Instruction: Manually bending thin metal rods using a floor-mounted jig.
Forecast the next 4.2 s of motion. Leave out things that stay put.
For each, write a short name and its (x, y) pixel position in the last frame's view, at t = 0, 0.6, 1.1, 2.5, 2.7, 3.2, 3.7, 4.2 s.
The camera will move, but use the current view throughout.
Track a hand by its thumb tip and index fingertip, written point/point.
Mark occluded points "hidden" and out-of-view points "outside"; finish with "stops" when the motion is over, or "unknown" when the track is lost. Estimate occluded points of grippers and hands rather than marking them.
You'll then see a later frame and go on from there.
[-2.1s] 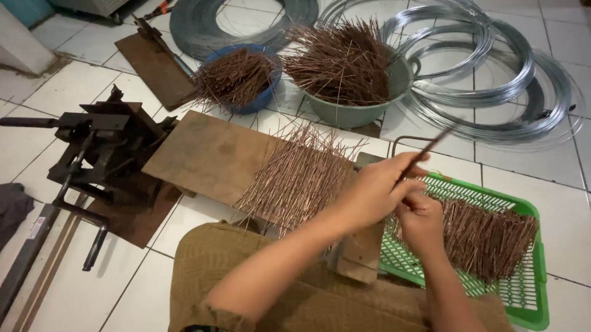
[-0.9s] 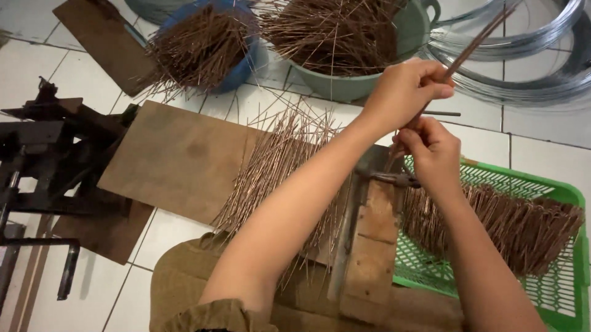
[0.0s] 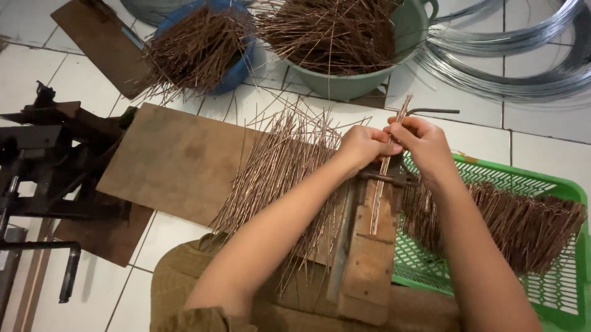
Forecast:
bundle of thin copper rods: (389, 162) (389, 161) (391, 165) (385, 178) (384, 176) (385, 173) (389, 171) (394, 166)
bent metal lever handle of the bending jig: (410, 113) (410, 113) (410, 113) (410, 113) (410, 113) (410, 113) (410, 118) (437, 82)
left hand: (397, 149)/(392, 148) (393, 172)/(363, 138) (391, 211)/(353, 164) (386, 206)/(346, 165) (386, 204)/(348, 163) (386, 205)/(345, 164) (386, 214)/(348, 170) (385, 209)/(346, 171)
right hand: (390, 125)/(390, 120) (385, 133)/(389, 125) (391, 133)/(394, 126) (378, 242)/(379, 230) (377, 237)/(379, 229) (396, 234)/(381, 226) (413, 117)/(438, 98) (433, 71)/(473, 46)

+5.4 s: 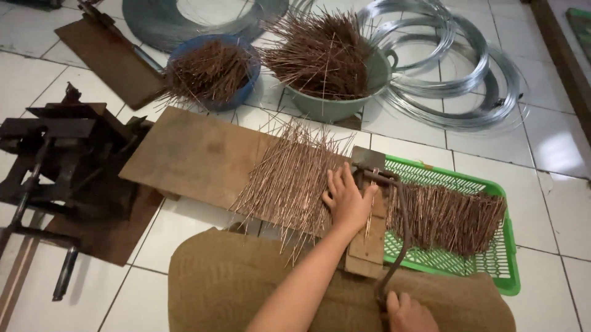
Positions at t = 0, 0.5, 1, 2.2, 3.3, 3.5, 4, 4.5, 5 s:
bundle of thin copper rods: (371, 201) (373, 198) (373, 197) (388, 207) (385, 200) (383, 200) hidden hidden hidden
bent metal lever handle of the bending jig: (403, 254) (434, 128) (383, 138) stops
left hand: (375, 185)/(345, 162) (379, 184)/(341, 158) (379, 184)/(348, 158) (394, 188)/(380, 165) (389, 191)/(382, 170) (387, 195)/(382, 184) (302, 190)/(292, 184) stops
right hand: (393, 312)/(395, 308) (472, 143)/(491, 155) (389, 133)/(388, 131) (394, 228)/(386, 226) (375, 215)/(375, 216) (375, 212)/(376, 213) (400, 179)/(398, 181) (398, 186)/(394, 183) (370, 195)/(368, 191)

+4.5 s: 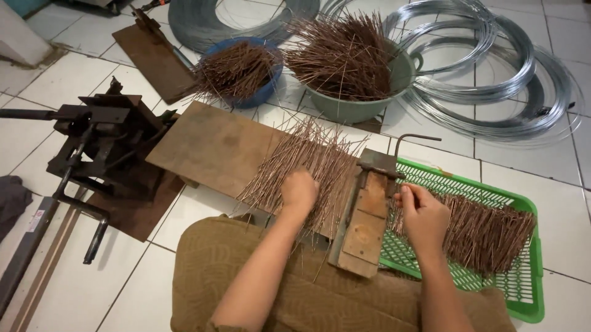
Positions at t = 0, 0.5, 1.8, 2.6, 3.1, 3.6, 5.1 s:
bundle of thin copper rods: hidden hidden (357, 148) (292, 187) (304, 158) (365, 146) (392, 173)
left hand: (314, 187)/(304, 183) (311, 184)/(304, 185) (367, 149)/(364, 138) (311, 192)/(302, 191) (305, 158)/(310, 161) (376, 156)/(376, 150) (400, 188)/(421, 180)
right hand: (405, 189)/(401, 186) (377, 196)/(376, 192) (391, 189)/(378, 185) (381, 199)/(375, 191) (383, 199)/(376, 190) (397, 192)/(391, 186) (389, 214)/(378, 222)

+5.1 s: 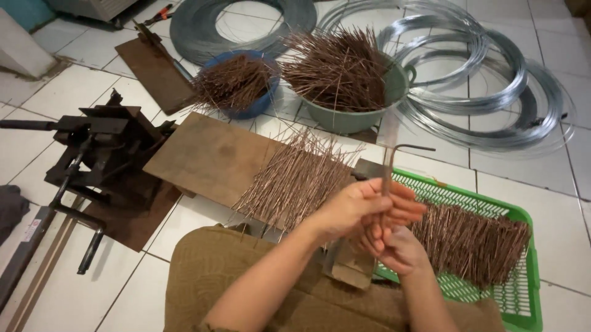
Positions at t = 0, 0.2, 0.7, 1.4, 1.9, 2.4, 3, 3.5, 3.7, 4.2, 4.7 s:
bundle of thin copper rods: (386, 184) (402, 188) (395, 179) (425, 138) (402, 135) (385, 170) (380, 180) (382, 177) (380, 177) (383, 170) (370, 203)
bent metal lever handle of the bending jig: (394, 150) (394, 150) (394, 150) (394, 150) (394, 150) (394, 150) (394, 150) (394, 150) (394, 150) (403, 145) (435, 140)
left hand: (392, 199)/(413, 192) (407, 219)/(427, 217) (403, 189)/(406, 181) (424, 144)/(427, 137) (412, 134)/(414, 130) (395, 162)/(391, 160) (389, 179)/(385, 176) (380, 212)/(350, 176) (379, 213)/(351, 178) (379, 208)/(347, 177) (375, 201)/(347, 176)
right hand: (384, 225)/(373, 234) (390, 242)/(383, 248) (380, 204)/(379, 199) (406, 164)/(402, 164) (385, 156)/(388, 157) (402, 141)/(398, 149) (382, 155)/(385, 152) (380, 155)/(383, 153) (393, 144)/(385, 151) (398, 143)/(417, 136) (466, 146)/(500, 167)

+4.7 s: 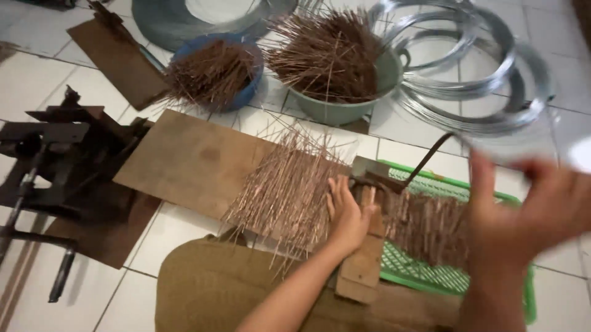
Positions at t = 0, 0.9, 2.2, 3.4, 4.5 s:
bundle of thin copper rods: (368, 205) (372, 218) (381, 210) (408, 199) hidden
bent metal lever handle of the bending jig: (443, 140) (417, 266) (392, 142) stops
left hand: (375, 203)/(342, 176) (376, 199)/(341, 174) (391, 208)/(377, 174) (351, 195)/(339, 173) (299, 204)/(289, 201)
right hand: (478, 147)/(517, 170) (408, 308)/outside (374, 243)/(387, 237) (399, 210)/(405, 208) (390, 214)/(394, 211)

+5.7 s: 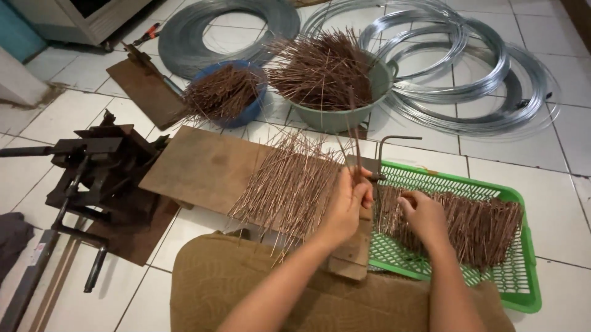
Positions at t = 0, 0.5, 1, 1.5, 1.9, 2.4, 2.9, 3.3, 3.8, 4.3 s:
bundle of thin copper rods: (357, 157) (336, 161) (349, 178) (367, 189) (391, 186) (399, 206) (414, 174) (394, 188) (389, 194) (392, 199)
left hand: (363, 183)/(368, 177) (357, 175)/(355, 170) (369, 198)/(372, 193) (377, 215)/(378, 202) (378, 220)/(385, 220) (398, 241)/(403, 237) (397, 212)/(396, 199) (394, 212)/(391, 198) (397, 224)/(396, 216) (397, 235)/(395, 228)
right hand: (397, 200)/(400, 197) (378, 197)/(364, 193) (384, 200)/(370, 195) (378, 202)/(370, 188) (381, 203)/(374, 186) (393, 202)/(391, 192) (394, 198)/(402, 168) (397, 190)/(420, 163) (390, 207)/(394, 182) (389, 215)/(392, 199)

